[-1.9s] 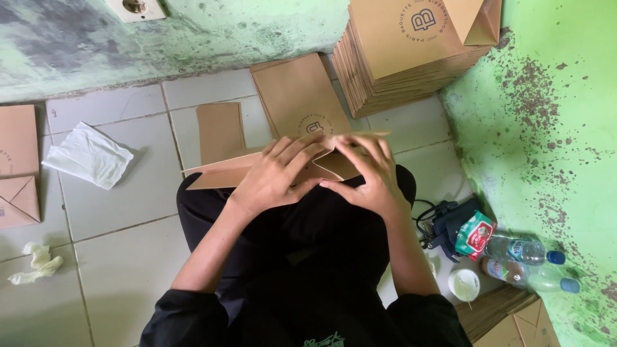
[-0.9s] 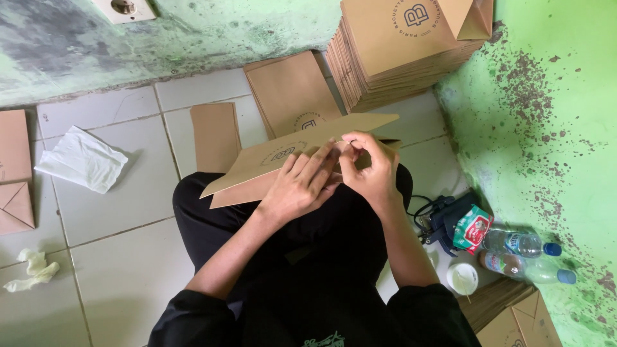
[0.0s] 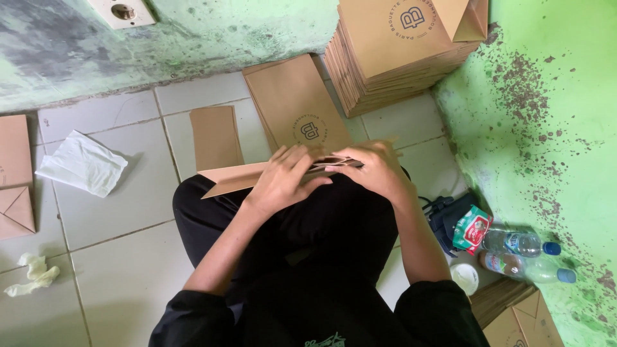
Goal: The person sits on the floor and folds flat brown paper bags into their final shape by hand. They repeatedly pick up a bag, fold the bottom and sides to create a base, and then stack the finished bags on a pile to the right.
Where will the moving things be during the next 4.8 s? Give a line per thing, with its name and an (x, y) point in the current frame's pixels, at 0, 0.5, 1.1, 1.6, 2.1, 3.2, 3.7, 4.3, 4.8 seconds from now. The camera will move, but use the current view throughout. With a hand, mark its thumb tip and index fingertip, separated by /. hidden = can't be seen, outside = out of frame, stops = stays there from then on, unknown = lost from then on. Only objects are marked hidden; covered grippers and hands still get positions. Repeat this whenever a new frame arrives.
brown paper bag with logo: (299, 168) (304, 163) (293, 161) (302, 99) (279, 121) (281, 133) (293, 83) (298, 114) (297, 115)
left hand: (330, 179)/(327, 155) (318, 168)/(315, 161) (324, 148)/(316, 152) (284, 140)/(280, 128) (223, 148)/(222, 128) (232, 153)/(215, 134) (258, 117)/(244, 116) (285, 137)/(286, 135) (298, 136)/(289, 132)
right hand: (331, 167)/(333, 159) (319, 164)/(322, 164) (341, 154)/(328, 147) (283, 181)/(293, 186) (322, 155)/(320, 132) (320, 139)/(334, 153) (335, 101)/(335, 97) (318, 137)/(316, 115) (299, 139)/(309, 108)

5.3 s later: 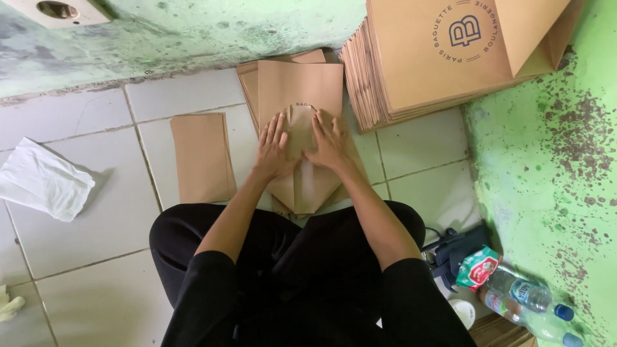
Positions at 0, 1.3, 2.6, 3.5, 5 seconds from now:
brown cardboard insert: (202, 157) (208, 153) (267, 165) (310, 163) (295, 160)
left hand: (301, 160)/(288, 132) (209, 177)/(194, 156) (235, 170)/(222, 162) (291, 163)/(286, 155) (261, 147)/(266, 140)
right hand: (307, 153)/(312, 116) (224, 197)/(232, 174) (300, 177)/(308, 175) (336, 166)/(347, 144) (316, 150)/(313, 122)

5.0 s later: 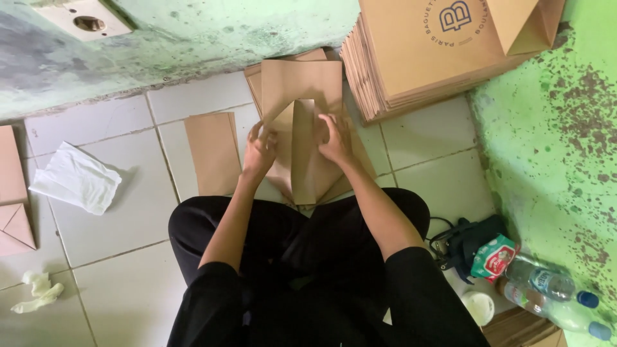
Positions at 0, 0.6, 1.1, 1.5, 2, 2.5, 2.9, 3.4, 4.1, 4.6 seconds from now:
left hand: (270, 141)/(274, 134) (276, 148)/(279, 146) (285, 146)/(285, 143) (275, 140)/(271, 144) (275, 141)/(275, 146) (258, 132)/(254, 129) (295, 159)/(296, 149) (297, 177)/(296, 143) (287, 151)/(283, 141) (294, 156)/(285, 140)
right hand: (322, 142)/(318, 115) (324, 152)/(319, 145) (298, 139)/(295, 132) (295, 144)/(296, 141) (285, 144)/(284, 142) (323, 130)/(327, 119) (310, 149)/(304, 148) (295, 178)/(301, 146) (328, 135)/(326, 136) (309, 145)/(316, 134)

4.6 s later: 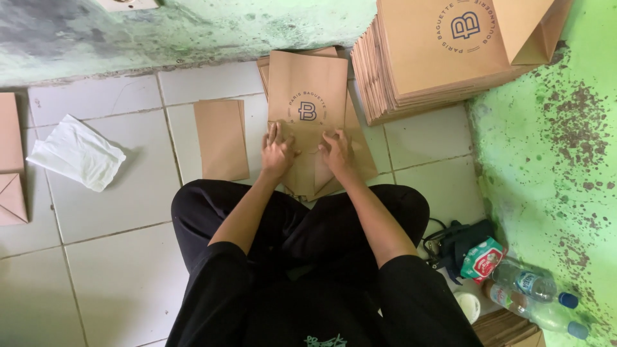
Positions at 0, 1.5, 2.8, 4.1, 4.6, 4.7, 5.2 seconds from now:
brown paper bag with logo: (307, 120) (305, 121) (307, 111) (317, 114) (320, 112) stops
left hand: (300, 151)/(293, 136) (282, 180)/(290, 156) (297, 165)/(295, 151) (295, 171)/(289, 142) (295, 170)/(293, 148) (294, 169)/(293, 148) (296, 169)/(303, 142)
right hand: (318, 141)/(325, 131) (320, 187)/(322, 166) (323, 164)/(321, 151) (315, 162)/(314, 157) (303, 168)/(316, 153) (303, 169)/(317, 153) (317, 143)/(319, 146)

